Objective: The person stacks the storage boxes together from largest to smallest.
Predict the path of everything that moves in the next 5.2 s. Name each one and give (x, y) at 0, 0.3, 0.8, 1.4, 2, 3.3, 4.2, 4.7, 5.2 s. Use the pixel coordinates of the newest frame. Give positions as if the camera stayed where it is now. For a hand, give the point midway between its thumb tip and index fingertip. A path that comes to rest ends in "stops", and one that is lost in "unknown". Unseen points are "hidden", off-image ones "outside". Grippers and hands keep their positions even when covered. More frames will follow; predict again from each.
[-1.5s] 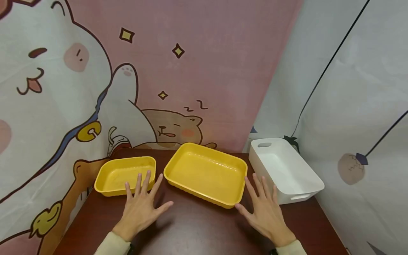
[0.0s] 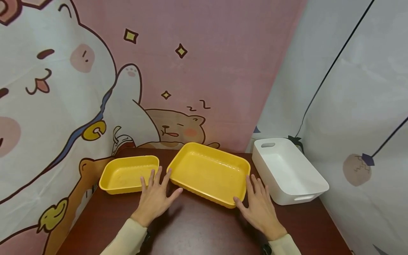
left hand: (181, 179) (180, 178) (180, 176) (180, 175) (180, 174) (176, 180) (173, 186) (170, 187) (168, 189)

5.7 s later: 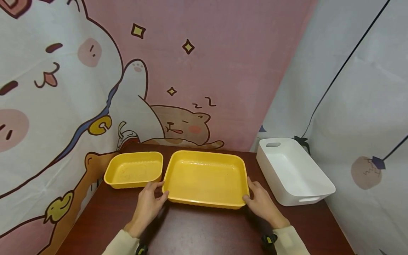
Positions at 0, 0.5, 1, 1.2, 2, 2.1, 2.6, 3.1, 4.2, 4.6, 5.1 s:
left hand: (170, 189) (170, 191) (170, 192) (170, 192) (170, 191) (170, 191) (171, 188) (176, 187) (210, 173) (224, 170) (234, 167)
right hand: (251, 186) (251, 187) (251, 187) (251, 187) (253, 187) (254, 187) (263, 183) (285, 181) (321, 194) stops

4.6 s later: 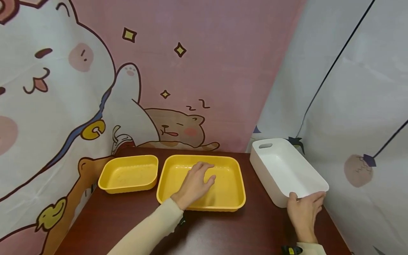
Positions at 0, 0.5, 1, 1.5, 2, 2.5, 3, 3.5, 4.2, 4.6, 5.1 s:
white storage box with handles: (288, 172) (284, 173) (281, 174) (280, 176) (280, 177) (281, 177) (281, 177) (286, 172) (276, 165) (262, 160) (245, 159)
left hand: (219, 172) (229, 168) (240, 164) (246, 159) (247, 158) (248, 160) (250, 161) (251, 156) (239, 148) (226, 145) (209, 147)
right hand: (317, 194) (317, 194) (319, 192) (322, 193) (318, 197) (316, 200) (321, 196) (332, 189) (326, 176) (308, 170) (290, 166)

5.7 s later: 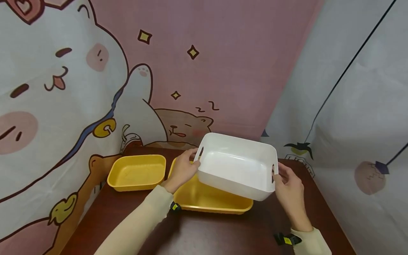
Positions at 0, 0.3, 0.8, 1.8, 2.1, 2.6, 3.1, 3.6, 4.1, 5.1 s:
white storage box with handles: (237, 166) (231, 168) (224, 169) (214, 172) (212, 174) (211, 176) (210, 178) stops
left hand: (203, 154) (198, 158) (192, 161) (182, 167) (181, 169) (180, 171) (179, 174) (178, 176) stops
right hand: (283, 169) (277, 168) (270, 169) (257, 170) (256, 171) (253, 173) (251, 174) (250, 175) stops

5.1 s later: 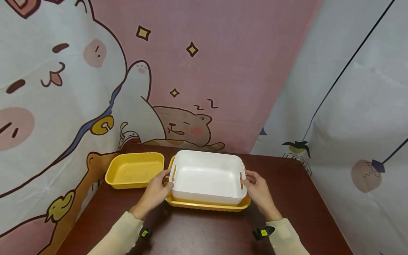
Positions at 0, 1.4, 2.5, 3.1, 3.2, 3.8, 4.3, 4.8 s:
left hand: (176, 176) (170, 175) (150, 176) (137, 174) (134, 174) (122, 175) (117, 177) (115, 177)
right hand: (248, 176) (245, 174) (205, 179) (184, 180) (182, 180) (167, 184) (154, 189) (154, 187)

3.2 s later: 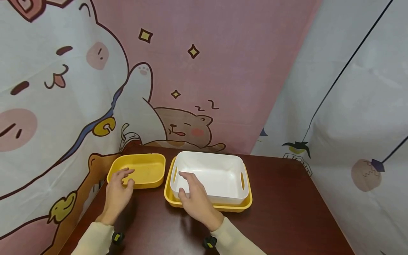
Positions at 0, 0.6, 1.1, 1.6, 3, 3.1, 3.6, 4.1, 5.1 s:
small yellow tray: (136, 171) (136, 171) (136, 171) (137, 171) (136, 170) (136, 171) (136, 171) (135, 170) (131, 165)
left hand: (136, 175) (124, 176) (119, 178) (116, 178) (113, 176) (114, 176) (114, 175) (114, 174) (106, 171)
right hand: (183, 181) (168, 185) (156, 189) (156, 188) (157, 173) (158, 172) (157, 169) (151, 181) (148, 170)

